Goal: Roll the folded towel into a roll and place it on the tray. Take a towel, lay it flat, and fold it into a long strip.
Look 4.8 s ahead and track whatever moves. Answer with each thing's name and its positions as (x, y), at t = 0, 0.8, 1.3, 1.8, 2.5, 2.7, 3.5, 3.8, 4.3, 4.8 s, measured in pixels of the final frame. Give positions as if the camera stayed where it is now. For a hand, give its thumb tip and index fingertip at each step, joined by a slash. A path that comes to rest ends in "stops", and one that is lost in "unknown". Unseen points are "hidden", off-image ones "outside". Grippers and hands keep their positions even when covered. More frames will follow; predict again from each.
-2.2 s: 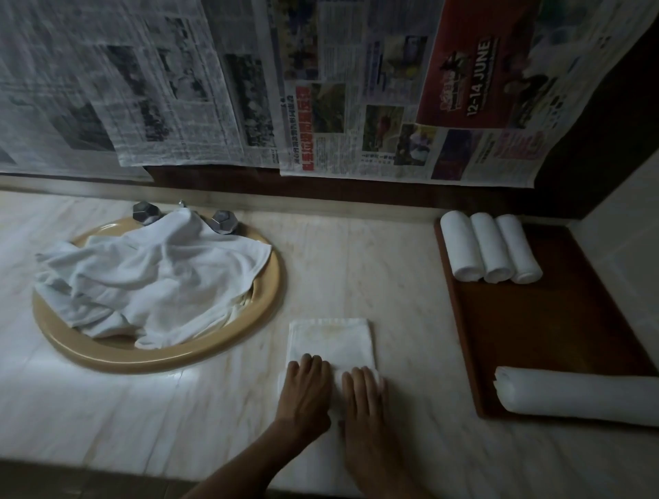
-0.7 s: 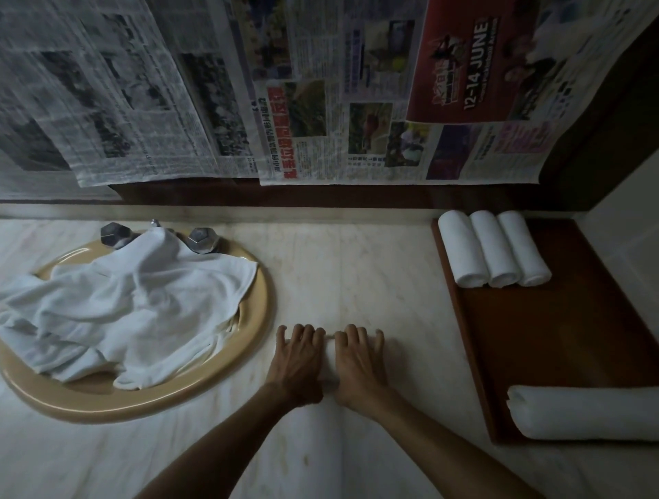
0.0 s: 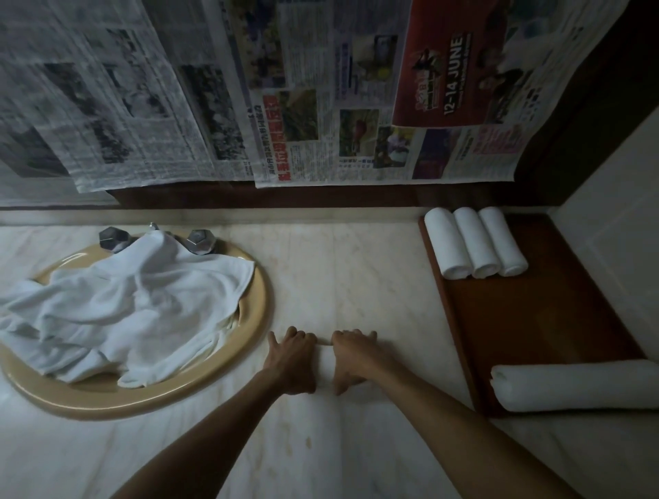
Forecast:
white hand towel: (324, 362) (518, 275) (535, 235) (525, 239) stops
white hand towel: (139, 307) (139, 307) (139, 307) (139, 307) (139, 307) (139, 307) (139, 307) (137, 304) (198, 357) (248, 363)
left hand: (314, 385)/(313, 342) (493, 268)/(517, 239) (495, 233)/(470, 213) (487, 233)/(463, 220) (456, 208)/(442, 206) (392, 212)/(386, 213) (183, 340)/(185, 333) (181, 351)/(178, 352) (366, 385)/(362, 389) (300, 400)/(303, 364)
right hand: (337, 388)/(340, 345) (512, 286)/(533, 246) (531, 242)/(554, 226) (525, 230)/(529, 214) (483, 221)/(483, 205) (402, 237)/(397, 224) (228, 312)/(233, 317) (227, 308)/(222, 311) (363, 317)/(353, 321) (354, 399)/(373, 353)

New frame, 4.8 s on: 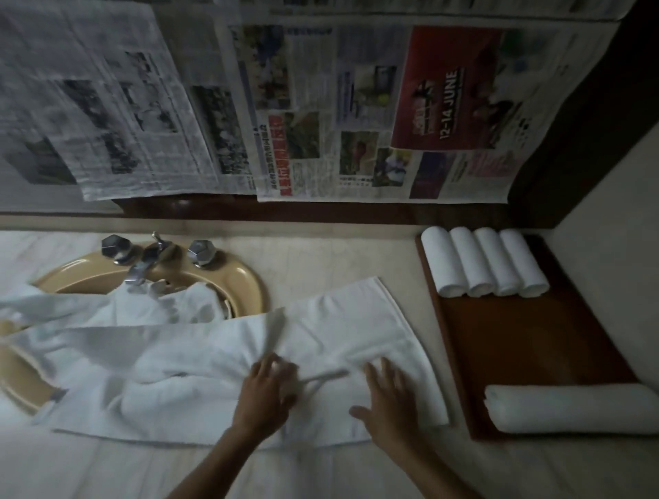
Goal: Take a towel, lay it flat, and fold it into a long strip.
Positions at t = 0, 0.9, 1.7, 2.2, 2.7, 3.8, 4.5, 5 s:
white hand towel: (242, 376) (333, 348) (346, 380) (351, 387) (351, 390) (347, 334) (348, 314) (351, 317)
left hand: (292, 415)/(296, 378) (314, 380)/(313, 386) (300, 402)/(293, 373) (308, 418)/(292, 395) (319, 434)/(300, 393) (326, 322)/(322, 306) (318, 266)/(311, 253) (309, 270)/(303, 251)
right hand: (347, 415)/(367, 369) (383, 354)/(391, 307) (387, 401)/(387, 371) (371, 415)/(385, 379) (381, 429)/(394, 387) (376, 315)/(380, 302) (370, 263)/(378, 255) (395, 257)/(396, 243)

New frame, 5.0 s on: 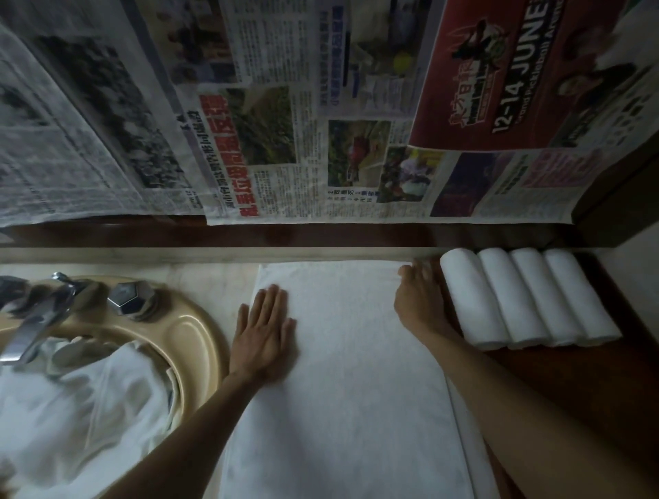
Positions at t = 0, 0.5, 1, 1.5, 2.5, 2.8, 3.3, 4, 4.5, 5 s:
white hand towel: (348, 386) (345, 390) (319, 430) (311, 449) (294, 395) (294, 383) (289, 389) outside outside outside
left hand: (288, 317)/(279, 288) (288, 318)/(277, 288) (336, 380)/(327, 404) (321, 400)/(334, 419) (247, 334)/(246, 339) (239, 328)/(242, 336) (248, 339)/(252, 355) (341, 450)/(342, 438) (343, 449)/(339, 413) outside
right hand: (405, 289)/(406, 268) (375, 278)/(393, 285) (303, 280)/(303, 280) (312, 260)/(305, 253) (313, 270)/(312, 257) (317, 259)/(320, 262) (301, 411)/(318, 375) outside outside outside

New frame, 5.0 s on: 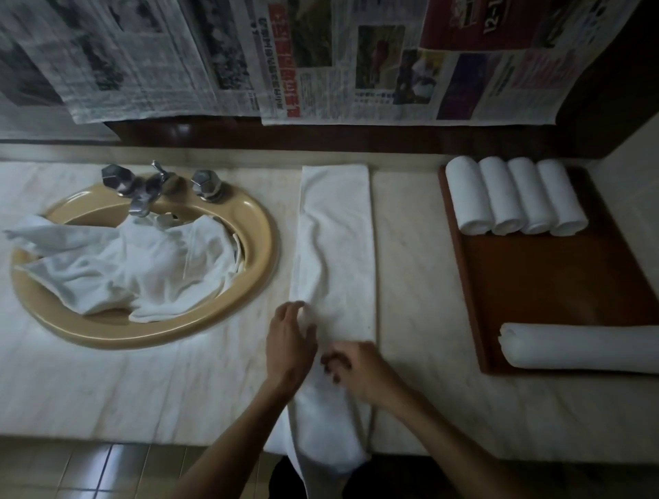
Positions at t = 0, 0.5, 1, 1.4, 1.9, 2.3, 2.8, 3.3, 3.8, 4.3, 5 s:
white hand towel: (335, 314) (331, 321) (331, 314) (333, 314) (335, 307) (335, 286) (333, 272) (333, 295) (333, 316) (334, 321) (332, 307)
left hand: (312, 326)/(303, 304) (288, 367)/(289, 364) (288, 367)/(290, 371) (289, 371)/(292, 370) (334, 312)/(325, 286) (334, 268)/(327, 248) (325, 207)/(304, 187) (301, 290)/(290, 273) (301, 390)/(304, 349) (299, 354)/(298, 321) (280, 395)/(281, 381)
right hand: (334, 359)/(323, 363) (307, 304)/(294, 306) (332, 403)/(342, 363) (363, 389)/(386, 364) (359, 296)/(368, 274) (359, 293)/(368, 268) (360, 290)/(368, 267) (358, 294)/(368, 268) (382, 365)/(388, 341) (365, 359)/(371, 332) (334, 396)/(335, 375)

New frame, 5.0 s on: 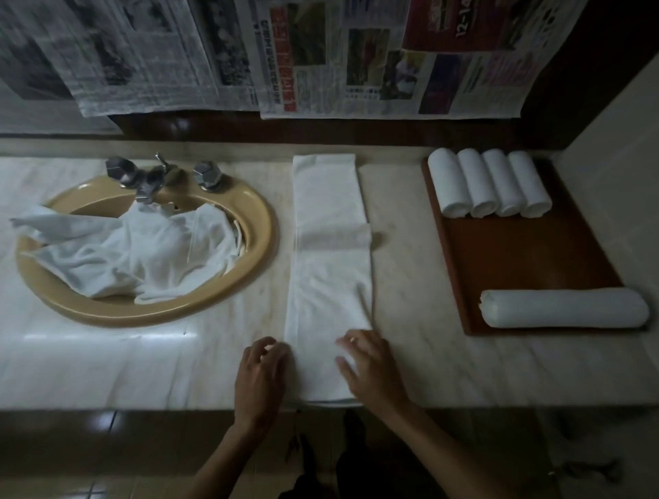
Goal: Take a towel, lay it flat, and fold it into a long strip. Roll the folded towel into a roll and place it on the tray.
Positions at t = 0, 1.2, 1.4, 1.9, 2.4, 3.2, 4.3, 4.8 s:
left hand: (285, 361)/(285, 349) (296, 351)/(295, 335) (363, 314)/(357, 293) (368, 299)/(361, 273) (339, 295)/(333, 271) (315, 352)/(310, 320) (292, 414)/(297, 402) (280, 404)/(284, 396)
right hand: (335, 357)/(336, 340) (360, 333)/(359, 317) (363, 337)/(374, 313) (360, 347)/(370, 312) (363, 337)/(372, 308) (336, 362)/(343, 333) (354, 403)/(350, 402) (364, 394)/(363, 399)

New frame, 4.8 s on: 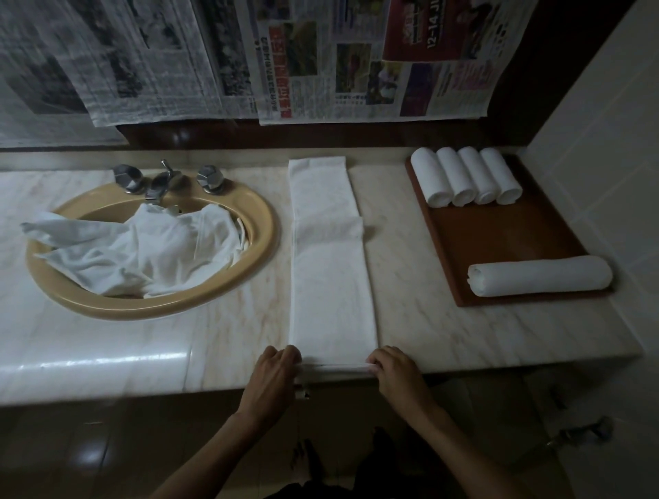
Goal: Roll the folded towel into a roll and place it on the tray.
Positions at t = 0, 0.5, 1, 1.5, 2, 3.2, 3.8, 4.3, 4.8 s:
left hand: (293, 379)/(297, 369) (298, 349)/(304, 345) (304, 381)/(307, 374) (303, 379)/(307, 362) (301, 344)/(301, 345) (299, 391)/(313, 367) (307, 342)/(316, 345) (326, 372)/(332, 369) (319, 375)/(337, 367)
right hand: (371, 364)/(370, 368) (366, 351)/(364, 347) (361, 379)/(356, 369) (376, 367)/(358, 357) (365, 348)/(363, 339) (369, 371)/(352, 360) (350, 353)/(344, 355) (351, 365)/(340, 353) (349, 370)/(342, 361)

